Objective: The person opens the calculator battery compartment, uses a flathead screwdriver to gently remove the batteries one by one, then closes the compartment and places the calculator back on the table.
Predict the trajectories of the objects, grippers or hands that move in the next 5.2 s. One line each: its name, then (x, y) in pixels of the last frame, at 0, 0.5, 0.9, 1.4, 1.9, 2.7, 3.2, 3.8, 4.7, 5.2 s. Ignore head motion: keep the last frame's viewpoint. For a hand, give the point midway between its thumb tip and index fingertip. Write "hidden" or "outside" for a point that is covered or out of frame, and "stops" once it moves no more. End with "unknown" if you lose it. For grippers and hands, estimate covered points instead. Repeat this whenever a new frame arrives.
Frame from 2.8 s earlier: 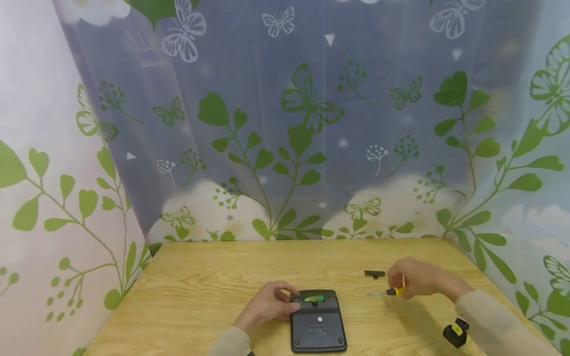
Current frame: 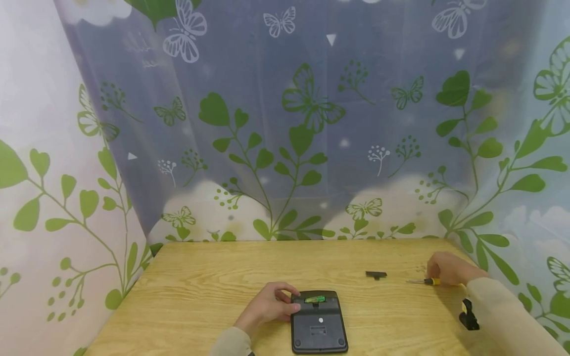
right hand: (431, 273) (427, 272) (424, 273) (426, 273) (420, 269) (364, 258) (344, 270) (334, 276) (322, 288) (317, 290)

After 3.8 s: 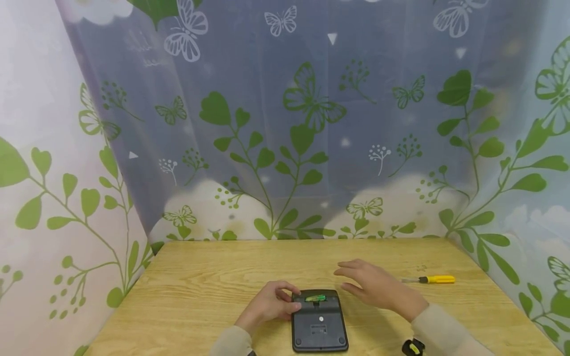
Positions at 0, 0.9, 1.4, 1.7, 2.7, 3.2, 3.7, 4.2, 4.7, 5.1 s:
right hand: (335, 275) (323, 287) (318, 289) (316, 289) (314, 293) stops

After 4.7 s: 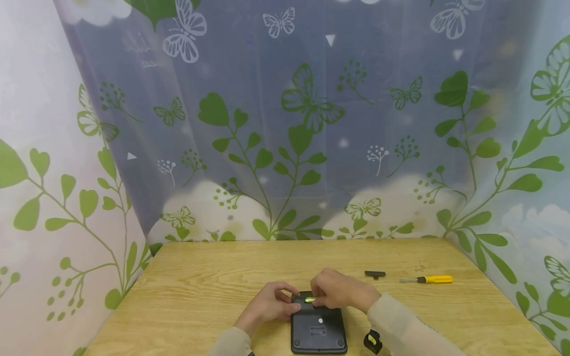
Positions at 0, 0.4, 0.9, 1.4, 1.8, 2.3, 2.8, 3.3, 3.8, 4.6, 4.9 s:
green battery: (312, 300) (311, 300) (311, 301) (310, 301) (310, 300) (314, 301) (319, 303) (324, 301) (328, 301) (337, 299) (341, 299)
right hand: (314, 296) (313, 295) (311, 296) (309, 296) (308, 295) (312, 295) (317, 297) (322, 296) (326, 295) (334, 294) (337, 294)

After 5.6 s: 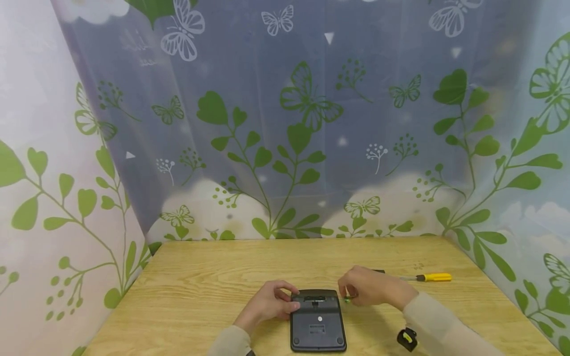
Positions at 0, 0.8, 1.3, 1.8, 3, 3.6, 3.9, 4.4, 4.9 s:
green battery: (347, 298) (360, 297) (368, 298) (377, 299) (389, 288) (381, 283) (378, 281) (374, 283) (372, 285)
right hand: (343, 294) (354, 294) (362, 294) (372, 294) (383, 283) (377, 278) (374, 276) (370, 277) (368, 279)

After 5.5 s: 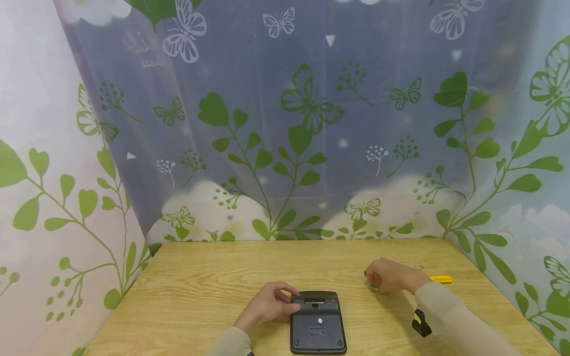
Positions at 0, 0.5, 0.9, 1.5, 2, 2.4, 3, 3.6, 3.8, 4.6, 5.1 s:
green battery: (373, 288) (375, 290) (376, 290) (376, 290) (376, 290) (375, 290) (376, 289) (385, 289) stops
right hand: (371, 282) (372, 283) (374, 283) (374, 282) (374, 283) (372, 285) (366, 282) (367, 270) stops

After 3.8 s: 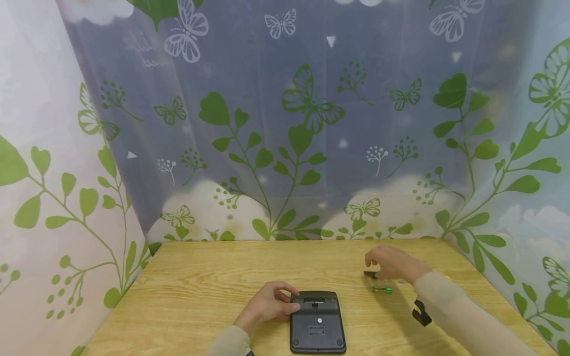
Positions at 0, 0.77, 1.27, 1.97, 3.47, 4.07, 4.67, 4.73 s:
black battery cover: (371, 274) (371, 273) (371, 274) (371, 273) (361, 269) (338, 274) (326, 286) (324, 287)
right hand: (368, 269) (365, 271) (365, 272) (366, 271) (352, 268) (331, 272) (319, 283) (318, 285)

